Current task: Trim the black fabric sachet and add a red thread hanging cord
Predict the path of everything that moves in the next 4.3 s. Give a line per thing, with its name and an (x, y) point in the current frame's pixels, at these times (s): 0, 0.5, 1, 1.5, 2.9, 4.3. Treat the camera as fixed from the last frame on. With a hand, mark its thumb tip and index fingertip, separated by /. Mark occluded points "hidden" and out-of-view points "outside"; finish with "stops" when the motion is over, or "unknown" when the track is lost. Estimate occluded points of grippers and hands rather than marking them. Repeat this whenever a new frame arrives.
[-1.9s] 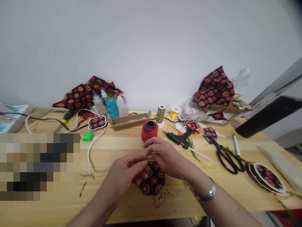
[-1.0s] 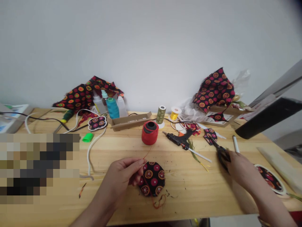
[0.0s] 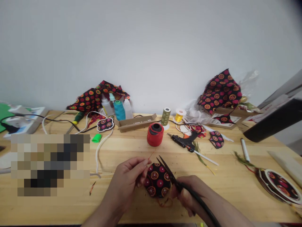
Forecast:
black-handled scissors: (226, 166) (177, 184) (178, 184) (177, 184) (177, 171) (195, 180)
red thread cord: (148, 160) (151, 162) (151, 164) (151, 164) (153, 163) (173, 190)
left hand: (152, 161)/(152, 166) (155, 163)/(154, 175) (156, 163)/(154, 176) (155, 163)/(152, 178) (154, 160)/(155, 168) (156, 178)/(160, 161)

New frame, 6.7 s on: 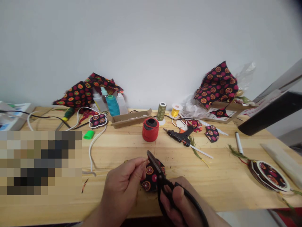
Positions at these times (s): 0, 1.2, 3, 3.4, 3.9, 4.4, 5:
black-handled scissors: (168, 188) (202, 174) stops
red thread cord: (146, 161) (136, 162) (129, 155) (142, 153) (147, 152) (149, 154) (149, 156)
left hand: (144, 164)/(150, 164) (135, 161)/(137, 169) (129, 157)/(133, 155) (144, 155)/(149, 150) (147, 157)/(151, 152) (149, 160)/(152, 158) (150, 160)/(155, 160)
right hand: (176, 184)/(166, 214) (164, 156)/(158, 157) unknown

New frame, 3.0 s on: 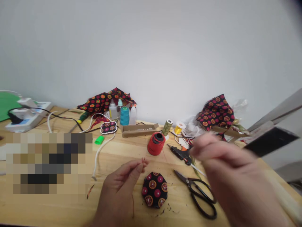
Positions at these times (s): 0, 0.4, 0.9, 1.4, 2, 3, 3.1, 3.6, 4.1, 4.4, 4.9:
red thread cord: (143, 164) (156, 164) (158, 163) (159, 165) (159, 167) (161, 169) (161, 169) (156, 162) (150, 164) (153, 176) (161, 174)
left hand: (143, 166)/(145, 164) (156, 166)/(160, 162) (158, 168)/(159, 165) (159, 171)/(161, 170) (160, 171)/(163, 173) (162, 171)/(165, 170) (162, 172)/(165, 169) (156, 164)/(157, 161) (145, 156)/(144, 155) (146, 162)/(148, 160) (161, 178)/(167, 173)

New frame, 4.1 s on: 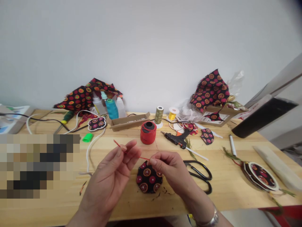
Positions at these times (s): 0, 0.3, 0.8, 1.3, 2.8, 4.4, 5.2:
black-handled scissors: (195, 172) (195, 172) (195, 172) (195, 172) (184, 196) (171, 184) (195, 183)
red thread cord: (134, 156) (139, 167) (150, 164) (150, 165) (144, 162) (146, 166) (139, 157)
left hand: (126, 149)/(126, 147) (129, 154)/(132, 152) (150, 167)/(156, 161) (151, 166)/(156, 167) (145, 164)/(150, 162) (148, 169)/(155, 174) (138, 157)/(138, 157)
right hand: (149, 159)/(149, 167) (158, 153)/(158, 160) (153, 163)/(152, 168) (163, 151)/(160, 152) (179, 214)/(172, 203) (165, 201)/(172, 202) (192, 188)/(200, 187)

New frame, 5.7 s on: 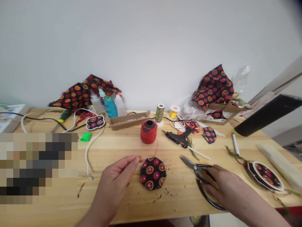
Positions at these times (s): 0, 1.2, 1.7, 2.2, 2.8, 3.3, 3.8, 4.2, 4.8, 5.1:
red thread cord: hidden (145, 162) (149, 165) (153, 168) (140, 167) (150, 172) (150, 171) (149, 169) (147, 167) (149, 170)
right hand: (208, 181)/(206, 182) (173, 163)/(169, 168) (165, 174)/(161, 182) (164, 173)/(159, 177) (165, 172)/(160, 178) (161, 171)/(158, 178) (159, 165)/(155, 168) (162, 163)/(158, 169) (159, 172)/(157, 178) (157, 165)/(156, 173)

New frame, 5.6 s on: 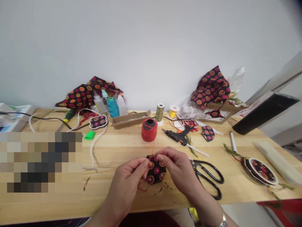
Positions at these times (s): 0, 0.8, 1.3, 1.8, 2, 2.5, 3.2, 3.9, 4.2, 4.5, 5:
red thread cord: (148, 166) (149, 165) (151, 166) (152, 169) (152, 168) (154, 166) (153, 168) (157, 150) (157, 167) (154, 177) (151, 173)
left hand: (151, 161)/(151, 171) (151, 160)/(155, 166) (152, 162)/(155, 174) (153, 165)/(154, 181) (153, 164)/(155, 179) (155, 165)/(156, 175) (155, 165)/(156, 177) (142, 158)/(142, 148) (157, 169)/(166, 179) (156, 164)/(160, 168) (152, 154)/(154, 157)
right hand: (158, 155)/(154, 158) (152, 162)/(151, 167) (152, 163)/(149, 156) (153, 163)/(154, 166) (154, 160)/(156, 165) (156, 156)/(158, 162) (152, 163)/(154, 165) (167, 144)/(169, 148) (164, 157)/(161, 161) (161, 181)/(155, 189) (158, 192)/(155, 201)

